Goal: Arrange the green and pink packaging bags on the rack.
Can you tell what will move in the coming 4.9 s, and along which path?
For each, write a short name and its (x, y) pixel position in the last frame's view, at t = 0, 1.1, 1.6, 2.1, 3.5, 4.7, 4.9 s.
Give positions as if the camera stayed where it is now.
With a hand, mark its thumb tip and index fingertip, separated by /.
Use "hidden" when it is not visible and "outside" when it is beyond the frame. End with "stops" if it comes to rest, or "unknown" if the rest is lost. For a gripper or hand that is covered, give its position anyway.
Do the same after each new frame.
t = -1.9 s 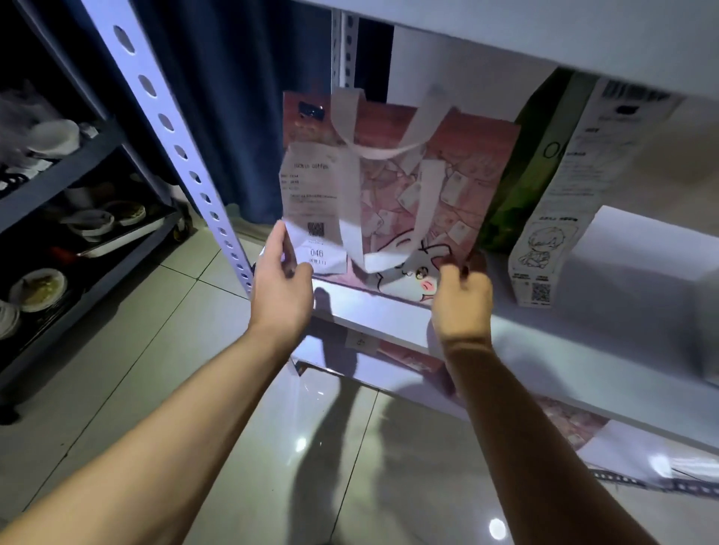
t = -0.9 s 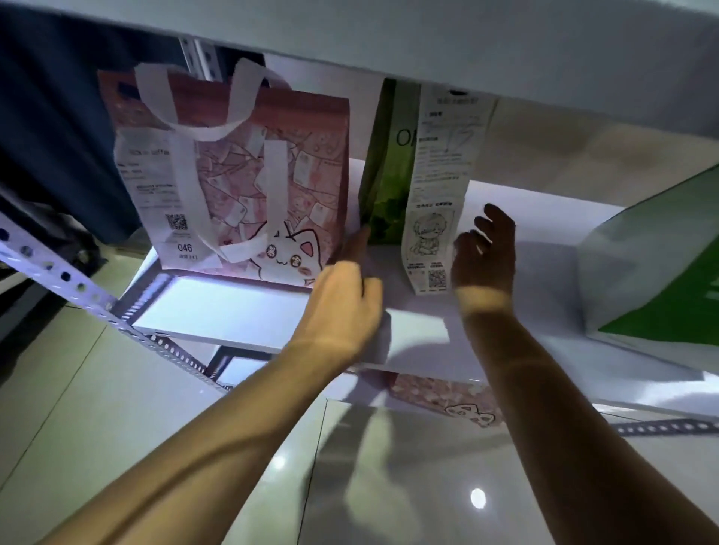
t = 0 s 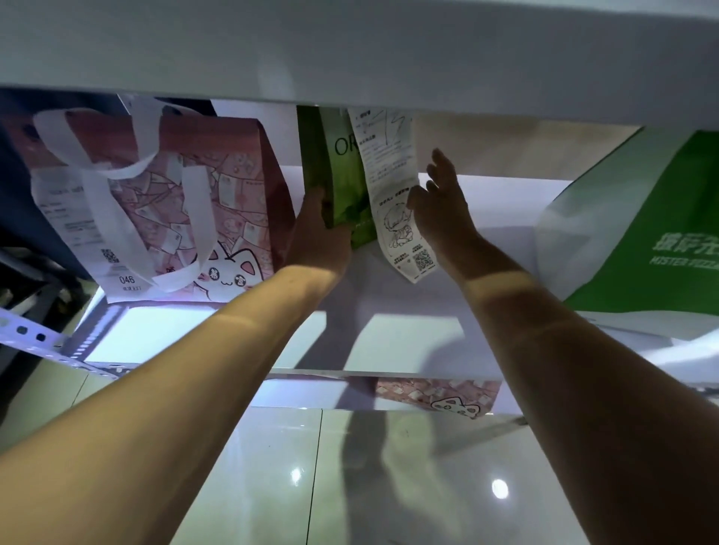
narrow green bag with long receipt: (357, 174) (412, 200) (424, 202) (426, 204) (404, 251) stops
left hand: (341, 224)/(341, 188) (386, 268)/(385, 225) (378, 278)/(363, 229) (364, 323)/(365, 283) (385, 411)/(397, 404) (352, 400)/(353, 380) (314, 398)/(314, 380)
right hand: (414, 195)/(426, 152) (452, 257)/(459, 218) (452, 265)/(461, 232) (456, 314)/(464, 278) (428, 397)/(421, 391) (390, 400)/(381, 399) (358, 394)/(349, 387)

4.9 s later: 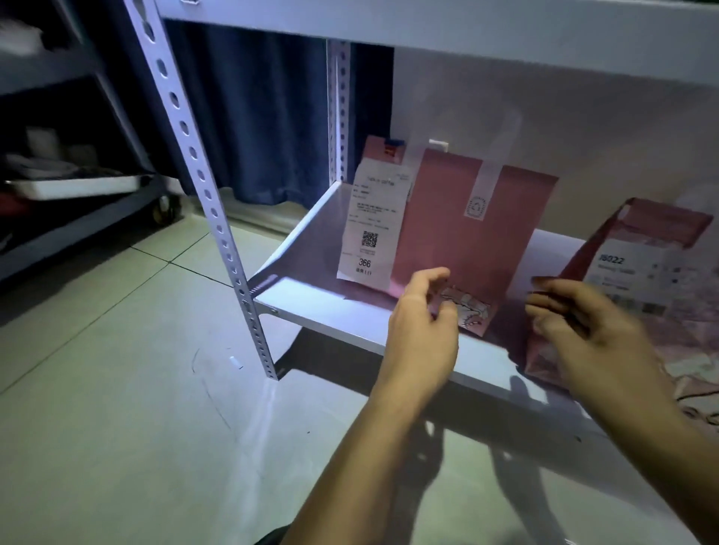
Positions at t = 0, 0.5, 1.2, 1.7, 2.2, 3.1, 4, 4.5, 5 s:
plain pink bag with receipt 366: (444, 234) (444, 234) (400, 290) (592, 401) outside hidden hidden hidden hidden
left hand: (446, 298)/(455, 266) (339, 288)/(350, 261) (288, 272)/(283, 233) (438, 351)/(470, 332) unknown
right hand: (537, 312)/(527, 285) (492, 274)/(508, 250) (514, 292)/(495, 287) outside unknown

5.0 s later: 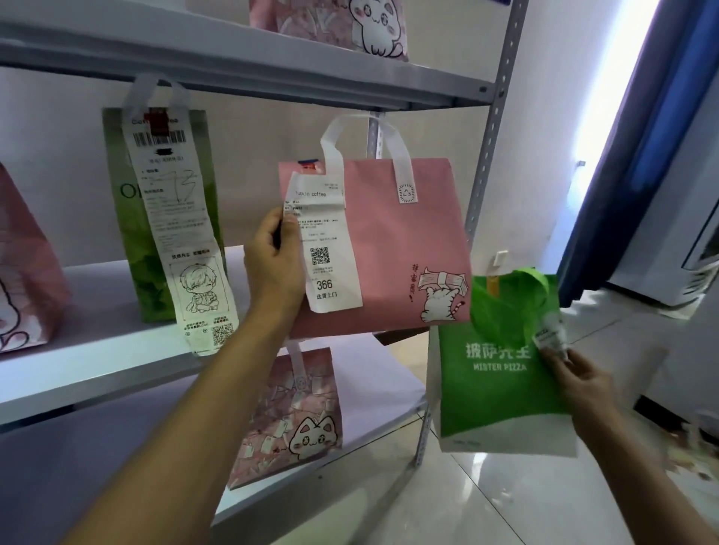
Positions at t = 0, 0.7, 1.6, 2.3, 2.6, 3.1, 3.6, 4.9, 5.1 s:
plain pink bag with receipt 366: (376, 247) (361, 232) (338, 237) stops
green Mister Pizza bag with small barcode label: (500, 365) (430, 407) (395, 416) (259, 494) (164, 530) (76, 499) (92, 473) (138, 432) (137, 429)
pink cat-print bag with label J8022: (292, 416) (292, 416) (292, 416) (292, 416) (292, 416) (292, 416) (292, 416) (263, 409) (269, 403)
left hand: (289, 214)/(304, 212) (325, 239)/(310, 229) (322, 325)/(316, 302) (192, 522)/(223, 512) outside outside/(26, 540) outside (205, 499)/(207, 468) (201, 495)/(197, 466)
right hand: (547, 348)/(547, 345) (468, 388)/(464, 385) (435, 395)/(428, 393) (313, 450)/(307, 451) (233, 471)/(226, 473) (157, 449)/(138, 449) (186, 488)/(178, 471) (267, 452)/(272, 451) (272, 446)/(277, 452)

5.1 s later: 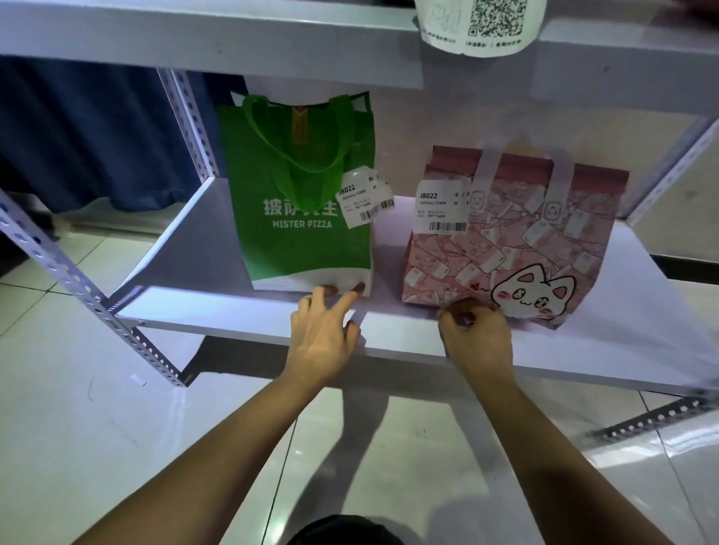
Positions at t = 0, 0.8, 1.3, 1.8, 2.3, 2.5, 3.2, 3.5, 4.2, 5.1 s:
narrow green bag with long receipt: (481, 22) (481, 22) (481, 22) (481, 22) (481, 22) (481, 22) (481, 22) outside outside outside
pink cat-print bag with label J8022: (511, 238) (514, 233) (518, 232) (528, 227) (535, 230) stops
left hand: (349, 317)/(354, 286) (367, 311)/(354, 290) (420, 310)/(409, 288) (438, 324)/(432, 299) (516, 296)/(528, 246) unknown
right hand: (445, 313)/(448, 323) (493, 312)/(496, 311) (504, 312)/(510, 306) (502, 313)/(504, 305) (627, 281)/(620, 249) unknown

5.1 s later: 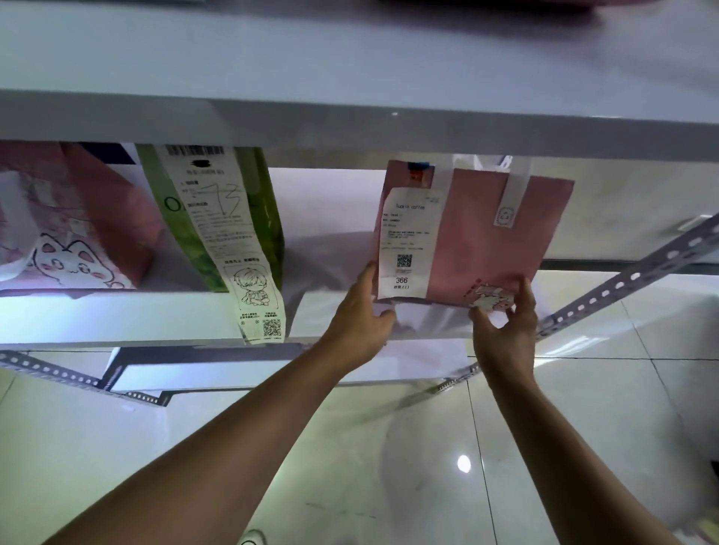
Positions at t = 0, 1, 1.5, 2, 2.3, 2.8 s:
plain pink bag with receipt 366: (466, 236) (462, 258) stops
left hand: (391, 308)/(385, 259) (350, 214)/(370, 176) unknown
right hand: (472, 305)/(520, 274) (463, 168)/(457, 114) unknown

